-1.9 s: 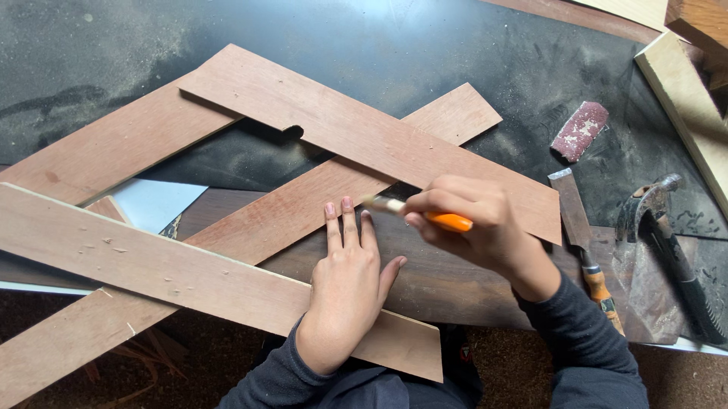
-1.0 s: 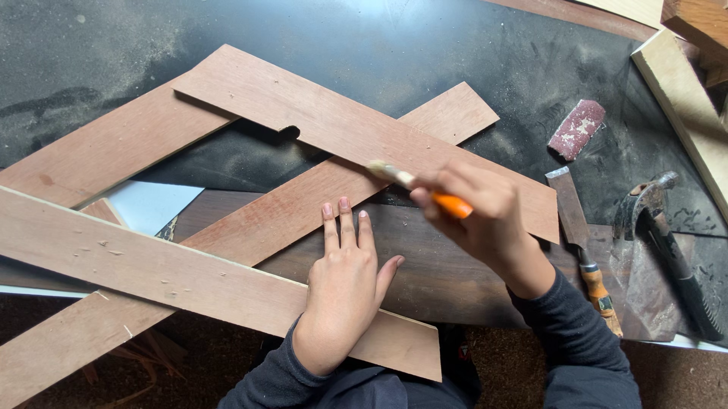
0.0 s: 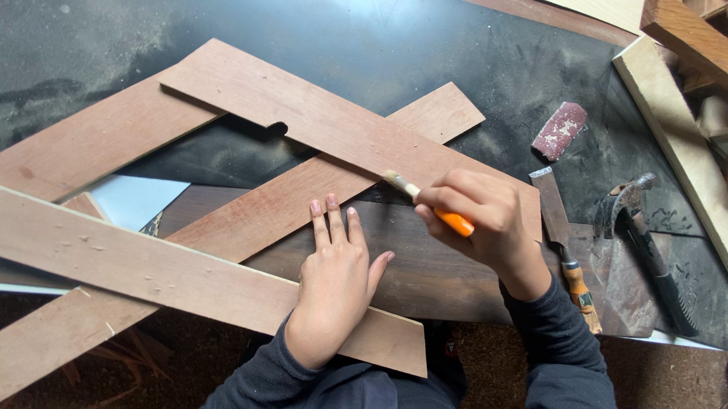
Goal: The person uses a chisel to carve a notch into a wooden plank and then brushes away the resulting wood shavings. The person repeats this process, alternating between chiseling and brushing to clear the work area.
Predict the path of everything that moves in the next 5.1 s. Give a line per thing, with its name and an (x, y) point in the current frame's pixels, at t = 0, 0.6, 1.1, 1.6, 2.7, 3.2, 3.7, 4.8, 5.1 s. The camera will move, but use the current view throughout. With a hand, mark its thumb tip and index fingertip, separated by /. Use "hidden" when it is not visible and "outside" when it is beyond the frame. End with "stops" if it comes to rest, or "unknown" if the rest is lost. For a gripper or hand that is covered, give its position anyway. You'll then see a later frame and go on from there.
paintbrush with orange-tipped handle: (425, 200) (390, 201) (398, 189) (423, 178) (475, 125) (434, 127) (413, 139) (419, 114) (428, 98)
left hand: (390, 257)/(348, 208) (391, 256)/(348, 207) (391, 256)/(352, 205) (361, 228)/(339, 188) (326, 217)/(347, 160) (342, 215)/(344, 138) (337, 212)/(342, 145) (325, 242)/(351, 146) (320, 238)/(344, 124)
right hand: (417, 205)/(423, 200) (392, 221)/(392, 206) (396, 205)/(402, 194) (415, 179)/(421, 174) (479, 105)/(472, 114) (439, 122)/(437, 121) (420, 121)/(411, 125) (418, 109)/(413, 103) (433, 92)/(428, 87)

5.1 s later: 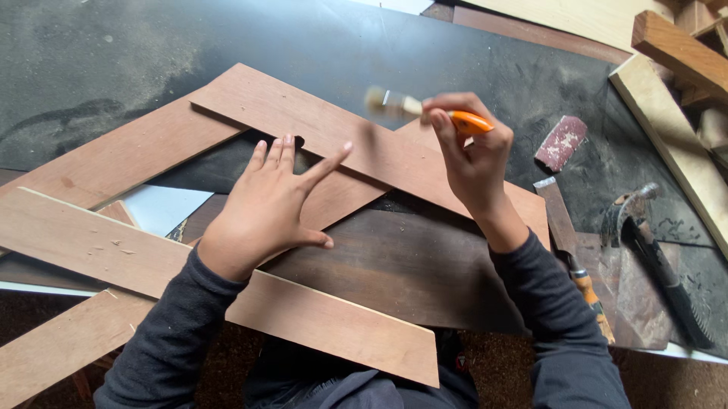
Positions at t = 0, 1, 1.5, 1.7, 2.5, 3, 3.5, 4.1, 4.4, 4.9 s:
paintbrush with orange-tipped handle: (428, 112) (379, 154) (396, 122) (400, 109) (456, 184) (490, 164) (500, 151) (528, 160) (525, 176) (521, 182)
left hand: (331, 247)/(351, 140) (316, 209)/(290, 116) (312, 199)/(291, 130) (313, 193)/(291, 127) (371, 251)/(368, 177) (371, 244)/(366, 179) (369, 240)/(364, 178) (368, 240)/(362, 182) (368, 240)/(362, 181) (368, 239)/(369, 174)
right hand: (433, 107)/(427, 102) (385, 143)/(374, 141) (399, 126)/(395, 118) (403, 132)/(403, 118) (467, 170)/(454, 173) (507, 159)/(494, 155) (510, 162)/(505, 156) (538, 165)/(533, 161) (547, 170)/(531, 170) (536, 176)/(527, 173)

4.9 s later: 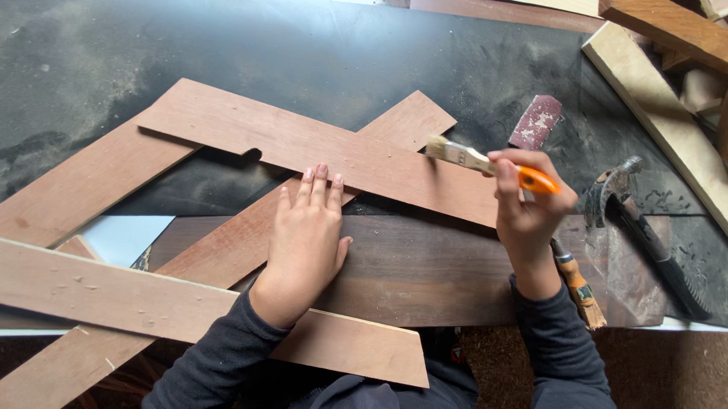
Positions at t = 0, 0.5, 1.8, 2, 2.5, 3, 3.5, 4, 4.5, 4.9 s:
paintbrush with orange-tipped handle: (490, 166) (425, 220) (466, 222) (415, 199) (476, 190) (434, 187) (433, 183) (460, 141) (436, 164) (458, 129)
left hand: (343, 237)/(337, 171) (331, 229)/(337, 174) (338, 231)/(336, 173) (341, 237)/(335, 174) (345, 240)/(335, 174) (346, 238)/(337, 173) (375, 255)/(355, 181) (376, 245)/(359, 187) (375, 240)/(358, 184) (375, 237)/(356, 180)
right hand: (504, 159)/(496, 155) (441, 216)/(437, 209) (474, 210)/(464, 210) (441, 205)/(436, 202) (487, 172)/(475, 178) (451, 166)/(442, 166) (445, 170)/(438, 170) (468, 148)/(463, 144) (453, 153)/(447, 149) (470, 155)/(467, 141)

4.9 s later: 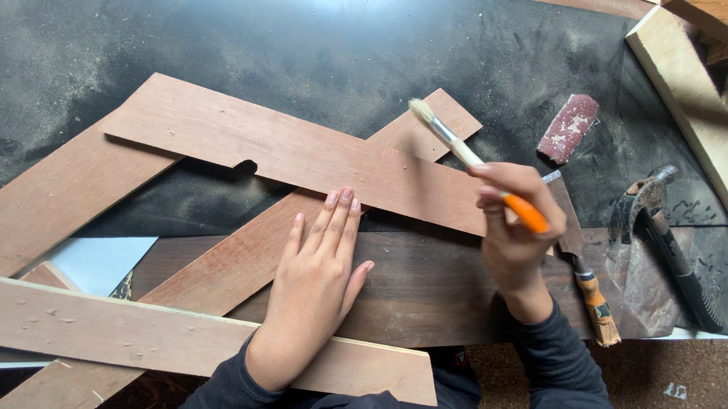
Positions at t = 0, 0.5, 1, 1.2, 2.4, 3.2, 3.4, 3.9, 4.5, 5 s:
paintbrush with orange-tipped handle: (473, 162) (446, 193) (467, 182) (479, 151) (536, 321) (634, 382) (649, 389) (685, 386) (649, 325) (689, 342)
left hand: (373, 265)/(354, 203) (375, 266)/(353, 205) (375, 266)/(353, 205) (375, 265)/(354, 205) (372, 273)/(358, 219) (493, 360)/(520, 303) (504, 367)/(534, 311) (539, 389)/(573, 337) (532, 381)/(559, 328) (536, 378)/(562, 325)
right hand: (485, 196)/(482, 176) (472, 198)/(464, 186) (485, 199)/(472, 186) (482, 189)/(477, 175) (527, 267)/(515, 255) (593, 332)/(581, 320) (604, 340)/(591, 326) (628, 353)/(617, 333) (613, 314)/(631, 314) (593, 321)/(615, 317)

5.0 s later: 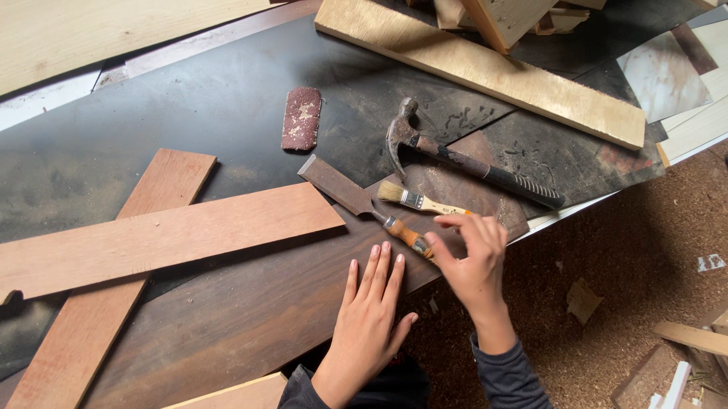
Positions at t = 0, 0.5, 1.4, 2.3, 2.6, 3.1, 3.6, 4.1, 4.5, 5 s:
wood-handled chisel: (377, 215) (381, 215) (393, 234) (352, 256) (339, 261) (308, 260) (294, 260) (294, 255) (289, 256) (296, 241)
left hand: (413, 316)/(395, 256) (413, 314)/(396, 254) (401, 289)/(384, 237) (360, 293)/(350, 250) (347, 290)/(338, 254) (319, 285)/(310, 252) (296, 281)/(293, 250) (300, 287)/(294, 245) (297, 305)/(281, 252) (146, 295)/(116, 269)
right hand: (427, 237)/(442, 223) (411, 247)/(421, 231) (431, 267)/(440, 247) (401, 284)/(405, 262) (390, 285)/(392, 263) (356, 284)/(355, 261) (345, 280)/(341, 258) (383, 306)/(363, 249) (357, 256)/(335, 242) (352, 240)/(335, 235)

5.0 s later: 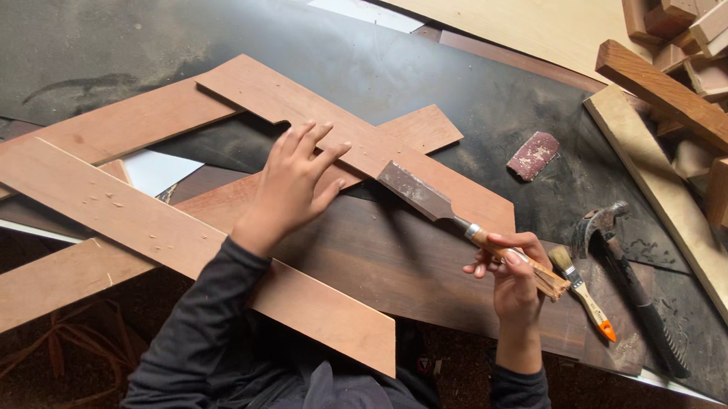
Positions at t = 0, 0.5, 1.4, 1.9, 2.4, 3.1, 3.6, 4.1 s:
wood-handled chisel: (461, 224) (465, 230) (456, 221) (464, 223) (456, 218) (452, 218) (449, 218) (445, 216)
left hand: (343, 179)/(344, 146) (342, 154)/(340, 149) (352, 157)/(343, 142) (354, 154)/(342, 141) unknown
right hand: (512, 255)/(496, 242) (514, 264)/(498, 249) (505, 257)/(491, 242) (512, 258)/(497, 243) (503, 253)/(489, 238) (497, 253)/(485, 237) (493, 256)/(480, 238) (486, 250)/(476, 234)

